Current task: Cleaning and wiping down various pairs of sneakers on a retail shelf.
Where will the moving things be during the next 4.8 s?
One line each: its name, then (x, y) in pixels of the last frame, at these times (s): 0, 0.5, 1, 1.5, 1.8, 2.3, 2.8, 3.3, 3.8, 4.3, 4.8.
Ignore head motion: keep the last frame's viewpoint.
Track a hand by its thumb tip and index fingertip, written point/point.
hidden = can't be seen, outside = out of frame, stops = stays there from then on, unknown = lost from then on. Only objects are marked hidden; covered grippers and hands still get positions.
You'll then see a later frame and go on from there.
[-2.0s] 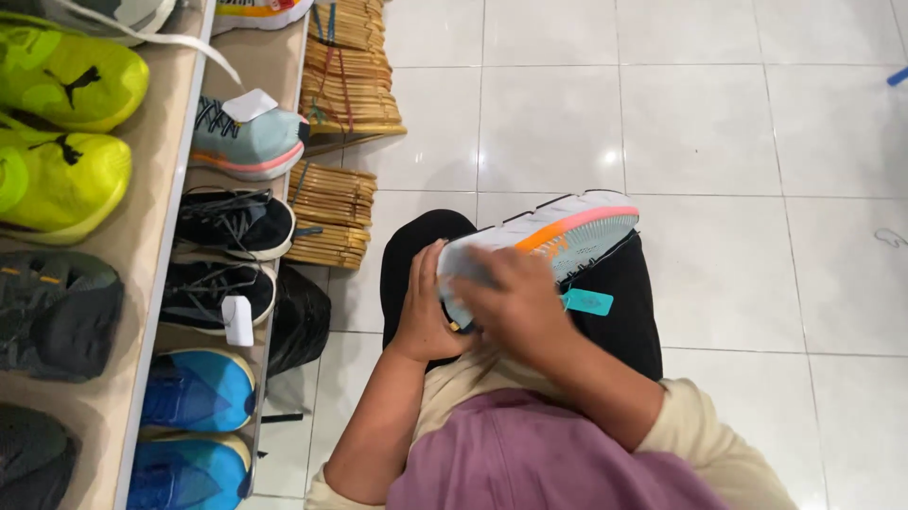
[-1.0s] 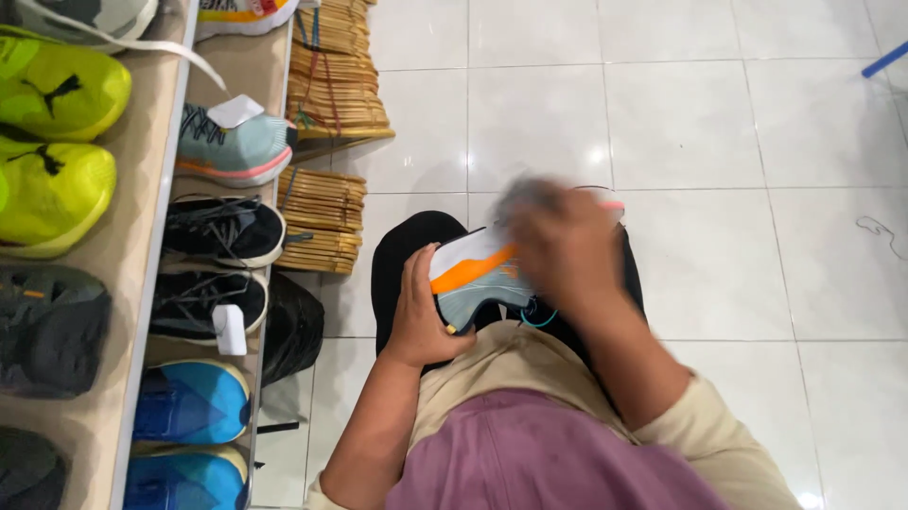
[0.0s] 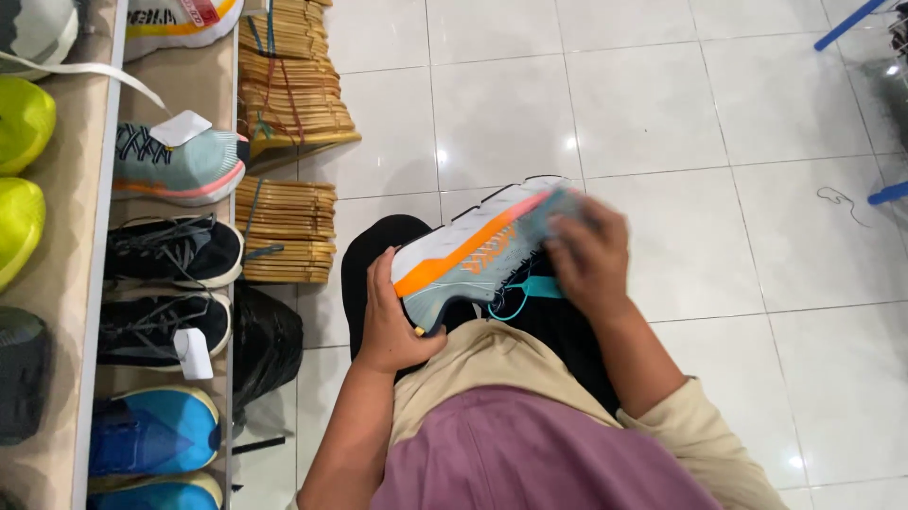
light blue sneaker with orange and pink stripe: (485, 248) (479, 251) (481, 250) (479, 255) (476, 253) (483, 240) (483, 241) (490, 244) (482, 242) (475, 244) (471, 223)
small blue-grey cleaning sponge: (549, 217) (506, 220) (543, 210) (464, 217) (513, 178) (597, 166) (483, 259) (423, 298) (443, 229) (503, 241) (550, 221)
left hand: (442, 326)/(390, 252) (445, 327)/(393, 254) (445, 327)/(394, 252) (449, 324)/(399, 249) (448, 326)/(396, 250) (448, 323)/(393, 251) (448, 324)/(394, 249) (453, 325)/(395, 250) (447, 325)/(394, 249) (447, 319)/(392, 243) (438, 300)/(380, 234)
right hand: (564, 230)/(571, 214) (511, 253)/(511, 227) (546, 235)/(546, 214) (464, 240)/(455, 222) (511, 200)/(508, 184) (584, 183)/(589, 167) (499, 277)/(503, 264) (443, 317)/(427, 294) (447, 258)/(434, 240) (508, 262)/(503, 251) (544, 247)/(555, 224)

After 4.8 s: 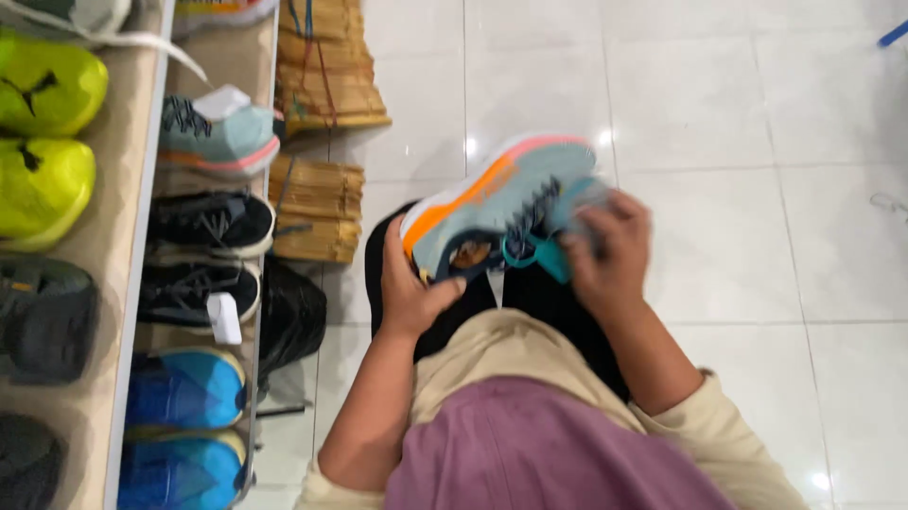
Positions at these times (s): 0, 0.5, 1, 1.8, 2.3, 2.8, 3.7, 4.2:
light blue sneaker with orange and pink stripe: (497, 208) (500, 203) (489, 174) (512, 213) (534, 235) (537, 217) (549, 222) (546, 223)
small blue-grey cleaning sponge: (579, 208) (578, 180) (537, 216) (575, 176) (646, 193) (568, 209) (522, 273) (552, 254)
left hand: (459, 284)/(404, 215) (443, 270)/(423, 226) (433, 246)/(481, 234) (437, 278)/(491, 271) (418, 277)/(478, 264) (453, 240)/(503, 243) (452, 254)/(506, 258) (452, 256)/(501, 261)
right hand: (571, 235)/(584, 212) (571, 205)/(579, 183) (522, 258)/(520, 243) (584, 193)/(601, 169) (648, 167)/(614, 156) (569, 233)/(588, 204) (528, 296)/(512, 281) (540, 273)/(532, 260)

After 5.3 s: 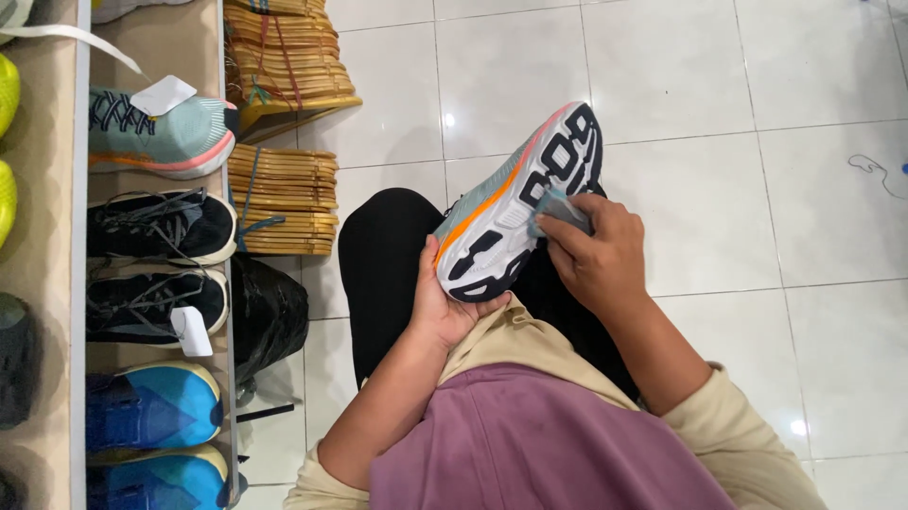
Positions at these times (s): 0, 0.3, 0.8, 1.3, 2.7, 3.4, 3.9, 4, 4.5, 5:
light blue sneaker with orange and pink stripe: (518, 201) (521, 199) (523, 202) (520, 199) (511, 198) (513, 200) (525, 197) (522, 212) (519, 208) (477, 215)
small blue-grey cleaning sponge: (556, 213) (533, 249) (549, 240) (543, 247) (603, 166) (609, 144) (630, 97) (641, 91) (625, 139) (595, 139)
left hand: (428, 238)/(482, 238) (429, 238)/(485, 240) (430, 240)/(484, 239) (428, 238)/(484, 238) (422, 237)/(481, 238) (426, 238)/(482, 241) (436, 240)/(483, 240) (435, 241)/(483, 241) (440, 243)/(490, 245) (431, 252)/(419, 233)
right hand: (553, 238)/(543, 220) (536, 280)/(525, 259) (563, 255)/(557, 230) (539, 277)/(530, 261) (601, 191)/(597, 172) (616, 164)/(613, 145) (626, 133)/(623, 117) (646, 102)/(649, 86) (616, 184)/(612, 159) (585, 169)/(581, 153)

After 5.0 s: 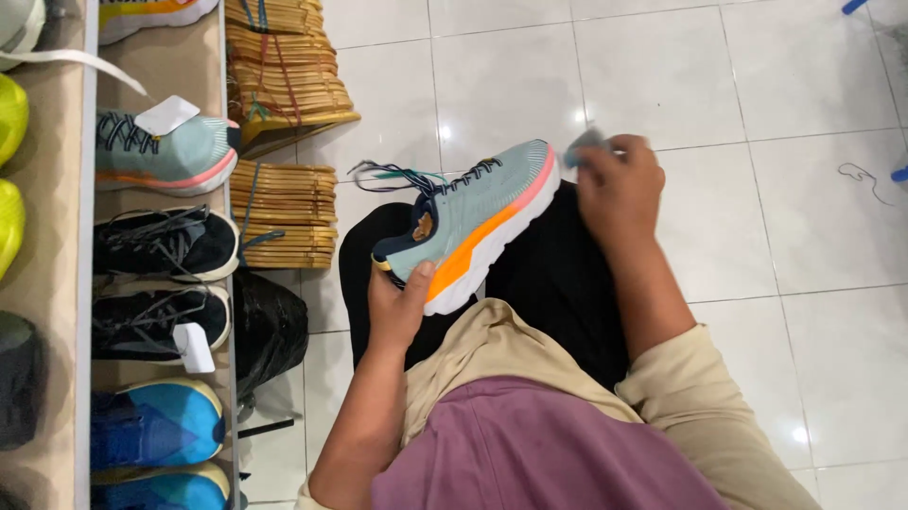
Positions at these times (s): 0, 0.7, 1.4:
light blue sneaker with orange and pink stripe: (471, 227) (476, 252) (385, 115)
small blue-grey cleaning sponge: (586, 150) (595, 200) (500, 171)
left hand: (426, 265)/(413, 246) (410, 311)/(381, 244) (341, 293)/(309, 267)
right hand: (577, 180)/(572, 164) (602, 171)/(581, 159) (481, 136)/(472, 132)

